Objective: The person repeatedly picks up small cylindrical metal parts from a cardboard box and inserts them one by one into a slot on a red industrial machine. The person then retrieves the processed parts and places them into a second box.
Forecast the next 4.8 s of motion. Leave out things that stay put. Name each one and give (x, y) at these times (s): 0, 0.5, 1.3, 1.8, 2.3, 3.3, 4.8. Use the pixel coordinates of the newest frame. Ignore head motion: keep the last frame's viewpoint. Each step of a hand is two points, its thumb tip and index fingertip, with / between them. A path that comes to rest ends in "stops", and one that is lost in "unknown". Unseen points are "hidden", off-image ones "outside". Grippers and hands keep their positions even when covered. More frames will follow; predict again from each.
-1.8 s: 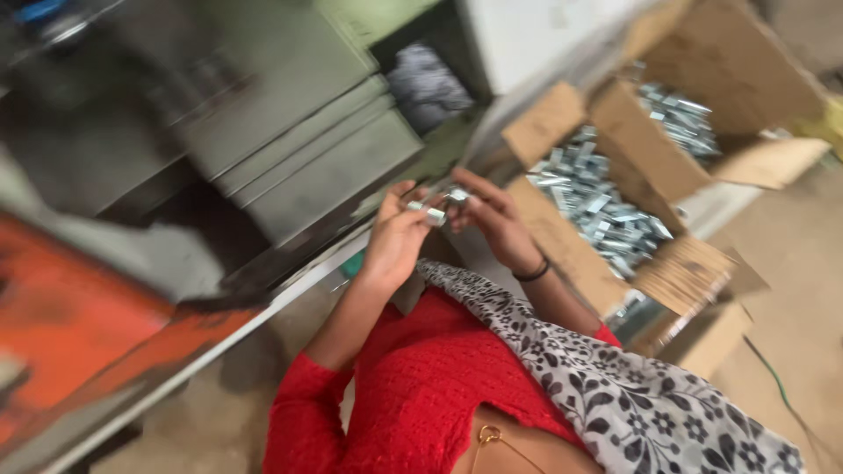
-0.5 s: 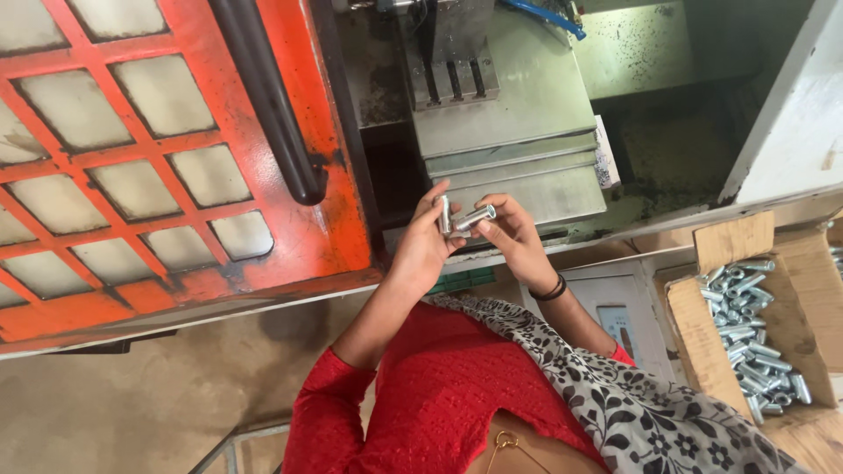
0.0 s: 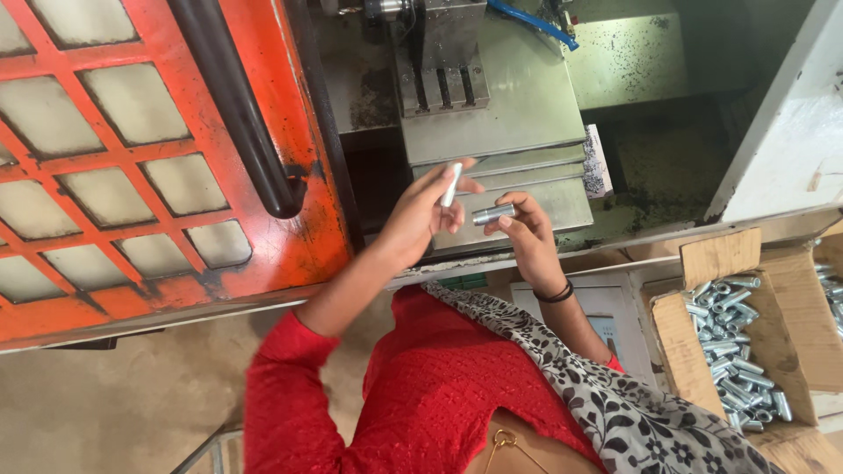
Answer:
small metal cylinder: (494, 213) (515, 194) (482, 169) outside outside outside hidden
small metal cylinder: (450, 184) (467, 156) hidden hidden hidden hidden (584, 238)
left hand: (454, 173)/(473, 164) (464, 169)/(463, 155) (434, 143)/(446, 123) (425, 133)/(422, 119) (427, 153)/(426, 140) (438, 157)/(435, 139) (585, 245)/(596, 221)
right hand: (503, 220)/(500, 206) (526, 199)/(521, 186) (489, 167)/(478, 159) outside outside outside outside

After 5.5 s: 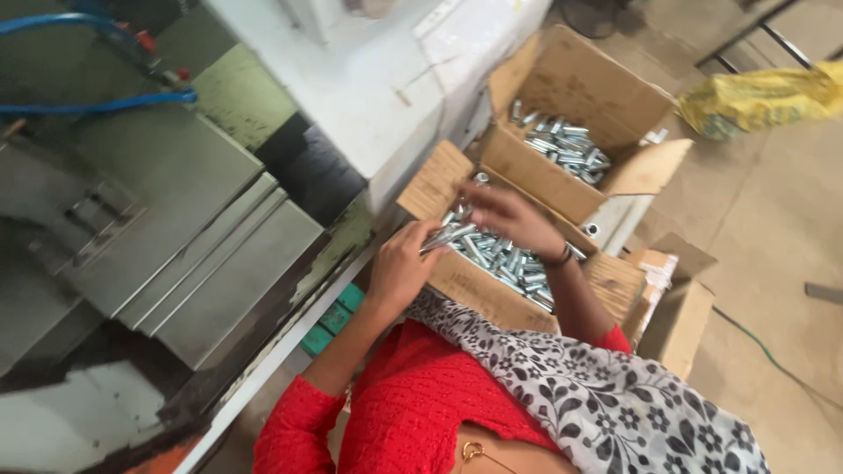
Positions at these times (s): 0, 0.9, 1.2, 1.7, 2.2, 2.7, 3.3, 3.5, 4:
small metal cylinder: (437, 238) (250, 353) (218, 381) (204, 386) (215, 298) (202, 292) (101, 261) (43, 235) outside
left hand: (445, 249)/(436, 225) (181, 380)/(168, 371) (189, 404)/(187, 383) (184, 418)/(179, 398) (202, 319)/(183, 307) (176, 317)/(170, 304) (82, 302)/(58, 290) (39, 295)/outside (67, 289)/(30, 272)
right hand: (474, 217)/(461, 190) (253, 366)/(241, 354) (236, 381)/(222, 364) (231, 380)/(220, 361) (239, 298)/(228, 285) (221, 287)/(209, 279) (119, 256)/(101, 256) (93, 241)/(74, 241) outside

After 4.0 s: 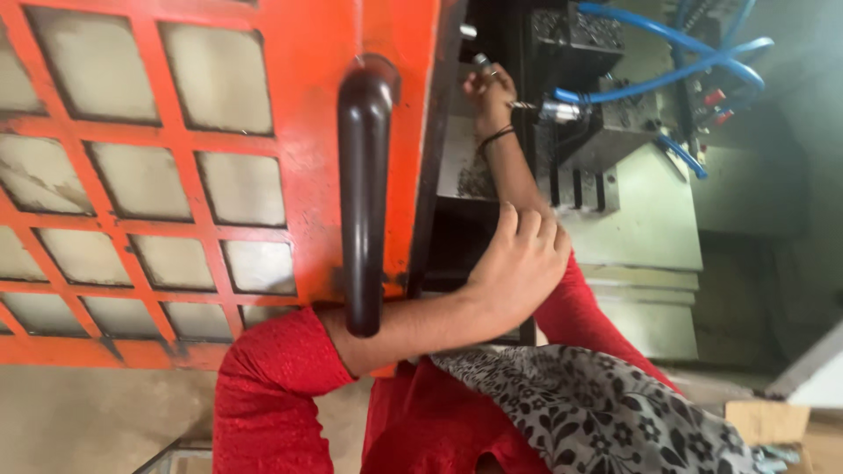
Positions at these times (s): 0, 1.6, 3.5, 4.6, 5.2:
small metal cylinder: (482, 65) (465, 30) hidden hidden hidden
left hand: (544, 253)/(544, 224) (533, 265)/(554, 211) outside outside outside
right hand: (485, 51)/(493, 42) (462, 1)/outside outside outside outside

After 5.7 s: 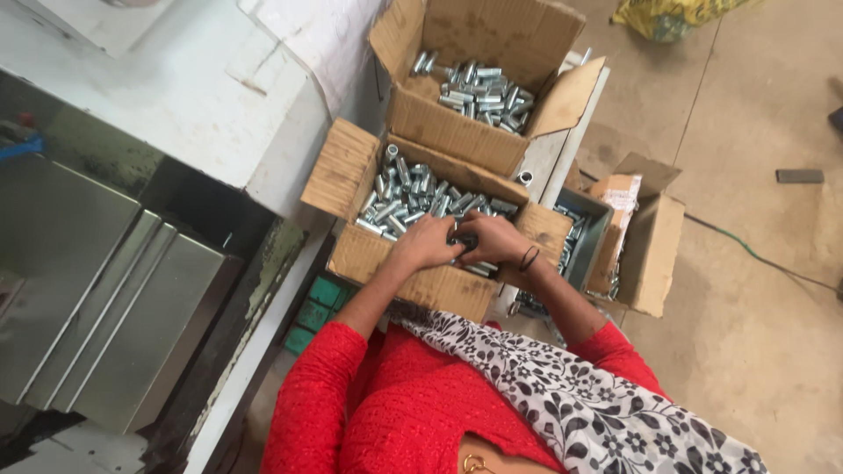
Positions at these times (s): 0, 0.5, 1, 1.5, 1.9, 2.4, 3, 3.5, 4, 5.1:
left hand: (460, 249)/(449, 231) (453, 245)/(447, 233) (454, 240)/(445, 230) (450, 238)/(448, 227) (449, 242)/(454, 225) (445, 249)/(450, 238) (450, 230)/(444, 226) (440, 243)/(446, 231) (438, 220)/(439, 202) (412, 184)/(438, 187)
right hand: (462, 264)/(454, 234) (452, 256)/(448, 232) (465, 255)/(457, 236) (465, 256)/(454, 235) (466, 240)/(456, 226) (464, 241)/(456, 228) (459, 241)/(453, 227) (462, 248)/(452, 233) (462, 251)/(451, 234) (427, 219)/(428, 203)

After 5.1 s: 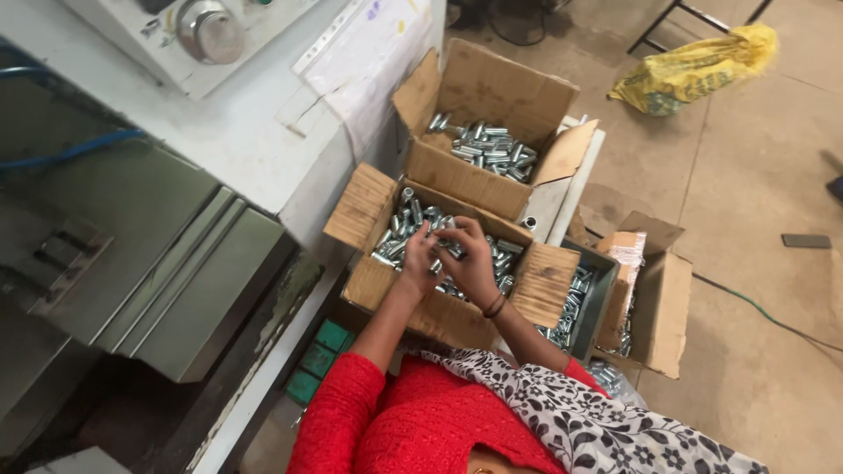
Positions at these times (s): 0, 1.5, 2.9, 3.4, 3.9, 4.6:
handful of metal cylinders: (432, 250) (313, 313) (111, 416) outside outside outside
small metal cylinder: hidden hidden (173, 362) (55, 307) outside outside
left hand: (425, 222)/(449, 226) (299, 297)/(307, 283) (59, 393)/(110, 385) outside outside outside
right hand: (438, 251)/(440, 236) (428, 249)/(442, 238) (171, 360)/(152, 353) (57, 323)/(43, 310) outside outside

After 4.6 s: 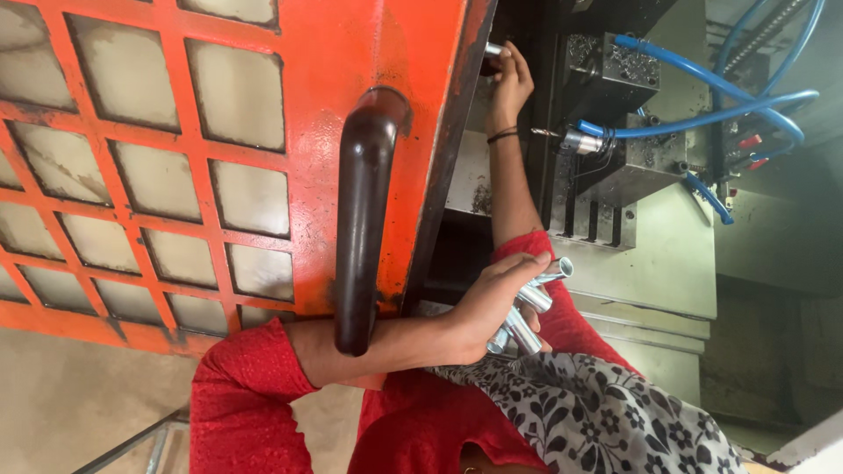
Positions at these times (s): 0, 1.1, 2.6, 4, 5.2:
handful of metal cylinders: (526, 308) (527, 312) (550, 443) (466, 459) (415, 437)
small metal cylinder: hidden hidden hidden (506, 447) (479, 430)
left hand: (540, 258)/(556, 275) (542, 261)/(553, 284) (575, 409)/(578, 429) (474, 420)/(493, 424) (431, 398)/(441, 412)

